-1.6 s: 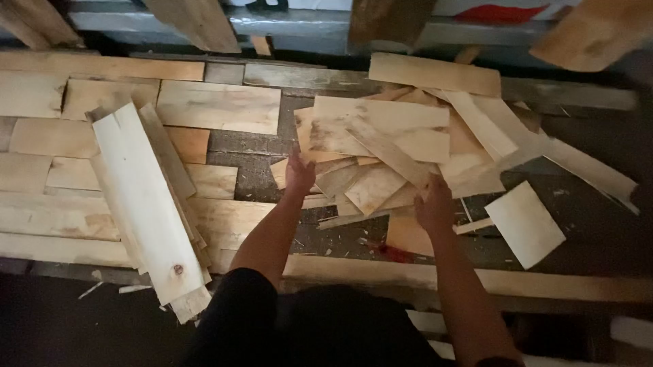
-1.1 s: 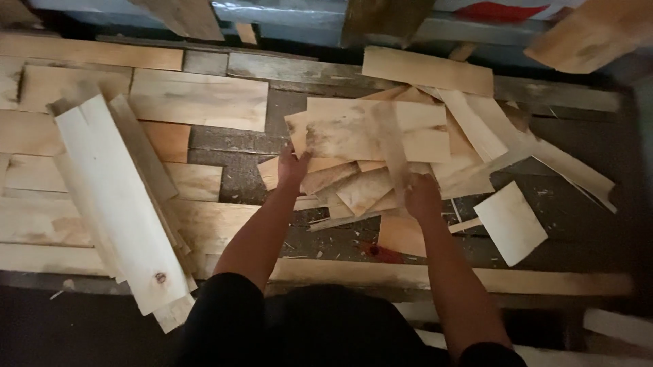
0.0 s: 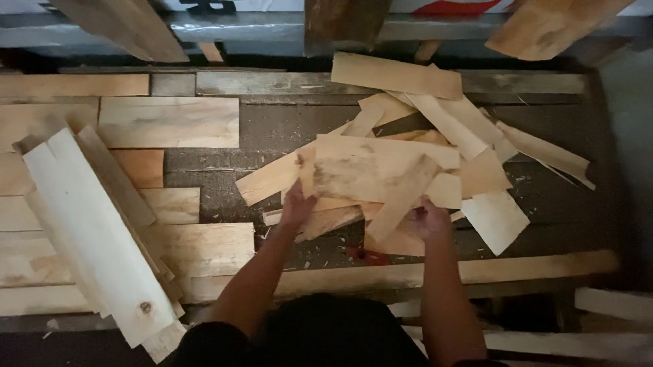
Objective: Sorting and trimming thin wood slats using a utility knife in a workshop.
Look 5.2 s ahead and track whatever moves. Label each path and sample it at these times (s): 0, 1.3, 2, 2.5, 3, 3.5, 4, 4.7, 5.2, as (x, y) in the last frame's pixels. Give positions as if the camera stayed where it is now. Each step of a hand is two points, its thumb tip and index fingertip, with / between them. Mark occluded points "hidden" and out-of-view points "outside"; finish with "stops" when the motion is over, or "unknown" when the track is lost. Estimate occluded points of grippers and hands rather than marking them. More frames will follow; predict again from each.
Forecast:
wide stained veneer sheet: (386, 171) (423, 168) stops
tan rectangular wood slat: (396, 75) (403, 64) (429, 113) (483, 179) stops
narrow brownish wood slat: (403, 198) (422, 213) stops
bunch of long narrow wood slats: (298, 165) (298, 165) (298, 165) (321, 148) (330, 139) (322, 144) (312, 152) (297, 160) (278, 167)
short wood slat with dark notch: (386, 107) (386, 107) (386, 107) (386, 107) (386, 107) (386, 107) (386, 107) (386, 107) (418, 104)
pile of veneer offcuts: (393, 189) (410, 183) stops
left hand: (318, 193)/(309, 177) (360, 194)/(343, 161) (349, 201)/(337, 174) (308, 165)/(292, 142) (300, 169)/(293, 141) (298, 184)/(294, 145) (285, 191)/(287, 152) (274, 191)/(274, 155) (259, 207)/(252, 169)
right hand: (424, 195)/(418, 194) (421, 96)/(422, 65) (468, 128)/(461, 107) (511, 186)/(511, 163) (394, 102)/(384, 86) (383, 109)/(361, 87) (383, 112)/(364, 90) (387, 118)/(380, 100) (401, 126)/(382, 93)

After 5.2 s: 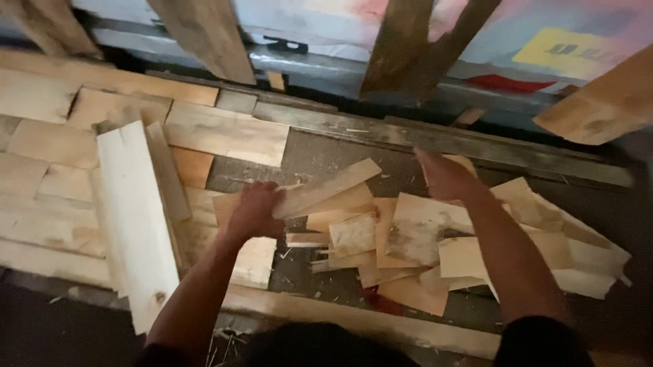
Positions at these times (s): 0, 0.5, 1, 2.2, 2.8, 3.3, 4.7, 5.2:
bunch of long narrow wood slats: (306, 196) (293, 191) (346, 205) (341, 199) (183, 203) (105, 228) stops
short wood slat with dark notch: (453, 166) (465, 171) (388, 229) (361, 236) (190, 214) (104, 253) hidden hidden
left hand: (280, 229)/(283, 193) (271, 230)/(286, 230) (350, 261)/(355, 237) (348, 273)/(328, 251) (179, 258)/(177, 253) (74, 275)/(48, 283) (308, 145)/(292, 124) (274, 118)/(265, 105)
right hand: (432, 183)/(419, 148) (466, 206)/(511, 175) (410, 273)/(432, 265) (362, 280)/(375, 256) (317, 301)/(318, 277) (335, 295)/(336, 280) (442, 170)/(447, 165) (455, 149)/(449, 151)

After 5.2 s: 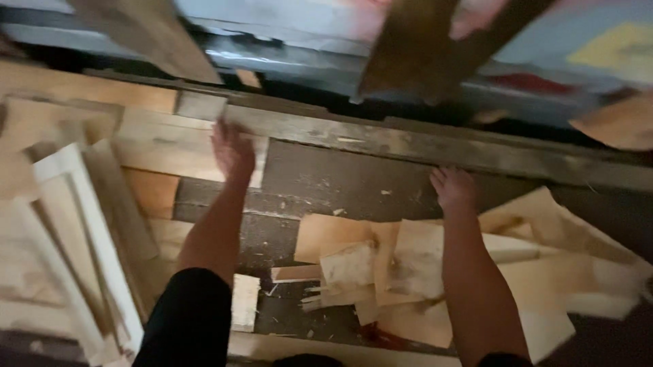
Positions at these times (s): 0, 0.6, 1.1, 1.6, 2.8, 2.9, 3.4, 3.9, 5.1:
long weathered grey slat: (444, 148) (432, 149) (429, 153) (423, 159) (416, 154) (415, 153) (421, 156) (420, 158) (428, 154)
left hand: (248, 140)/(237, 125) (252, 137)/(238, 119) (253, 139)/(245, 132) (258, 148)/(241, 124) (256, 142)/(230, 121) (253, 144)/(230, 122) (229, 129)/(185, 112) (228, 134)/(184, 114) (277, 159)/(255, 128)
right hand: (457, 167)/(451, 165) (451, 164)/(457, 162) (452, 168)/(453, 168) (455, 166)/(453, 169) (442, 168)/(453, 167) (440, 167)/(450, 169) (445, 169)/(448, 172) stops

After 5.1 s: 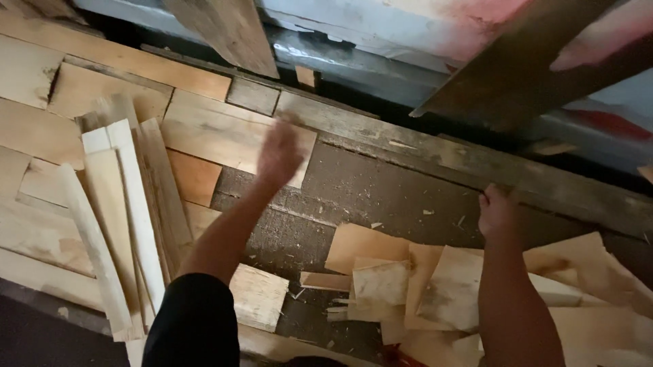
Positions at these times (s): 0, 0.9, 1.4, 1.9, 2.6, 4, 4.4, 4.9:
wide stained veneer sheet: (490, 294) (490, 294) (490, 294) (490, 294) (509, 305) (520, 339) (516, 312) (531, 352)
tan rectangular wood slat: (587, 336) (587, 336) (587, 336) (587, 336) (579, 349) outside outside outside
pile of veneer offcuts: (459, 302) (459, 302) (459, 302) (477, 300) (483, 302) (495, 329) (495, 317) (491, 313)
long weathered grey slat: (471, 162) (486, 156) stops
left hand: (309, 152)/(289, 117) (370, 160)/(363, 126) (361, 253)/(346, 226) (370, 281)/(347, 255) (360, 286)/(362, 270) (396, 290)/(400, 283) (383, 293)/(395, 293) (352, 303)/(356, 296)
right hand: (493, 186)/(490, 185) (506, 289)/(545, 274) (497, 360)/(515, 353) (514, 336)/(515, 329) (531, 325)/(515, 310) outside/(524, 358) (541, 366)/(534, 352) (506, 359)/(527, 342)

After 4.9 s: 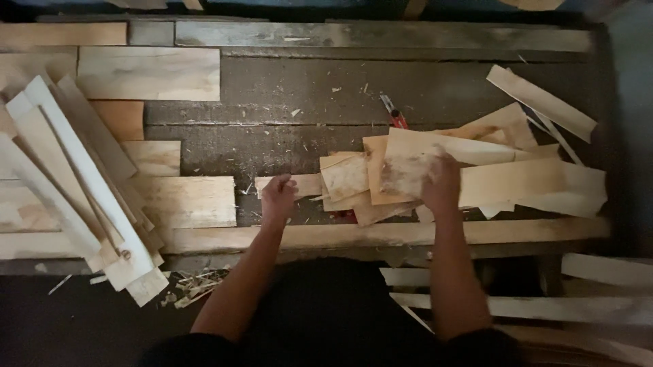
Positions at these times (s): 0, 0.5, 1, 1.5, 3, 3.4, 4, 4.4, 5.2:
wide stained veneer sheet: (445, 165) (444, 162) (390, 154) (324, 127) (284, 76) stops
left hand: (290, 183)/(293, 178) (277, 202)/(273, 196) (320, 197)/(311, 169) (231, 155)/(237, 149) (200, 89)/(203, 82) (210, 101)/(199, 74) stops
right hand: (426, 176)/(437, 155) (411, 136)/(411, 133) (373, 118)/(375, 133) (349, 118)/(360, 94) (345, 76)/(349, 77) (346, 79)/(348, 78) (348, 80)/(349, 79) stops

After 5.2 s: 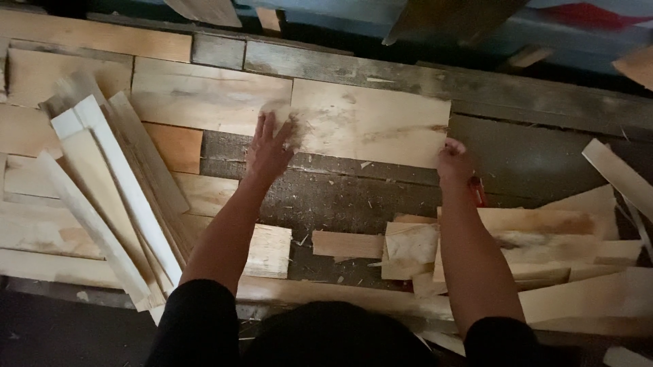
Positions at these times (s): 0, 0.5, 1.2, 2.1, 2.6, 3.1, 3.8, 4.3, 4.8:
wide stained veneer sheet: (368, 123) (369, 126) (365, 121) (365, 121) (365, 121) (365, 121) (365, 121) (365, 121) (354, 151)
red utility knife: (476, 189) (476, 189) (463, 176) (316, 149) (299, 144) (300, 144) (298, 146) (303, 153) (306, 226)
left hand: (297, 150)/(296, 117) (297, 151)/(294, 117) (325, 192)/(304, 158) (322, 191)/(302, 158) (322, 189)/(303, 160) (322, 189)/(302, 159) (320, 184)/(304, 155) (265, 165)/(264, 161) (278, 178)/(283, 172)
right hand: (446, 149)/(444, 141) (443, 151)/(444, 145) (458, 175)/(470, 160) (326, 141)/(321, 143) (310, 150)/(300, 140) (311, 146)/(302, 135) (299, 153)/(298, 145) (308, 153)/(298, 149) (323, 231)/(308, 219)

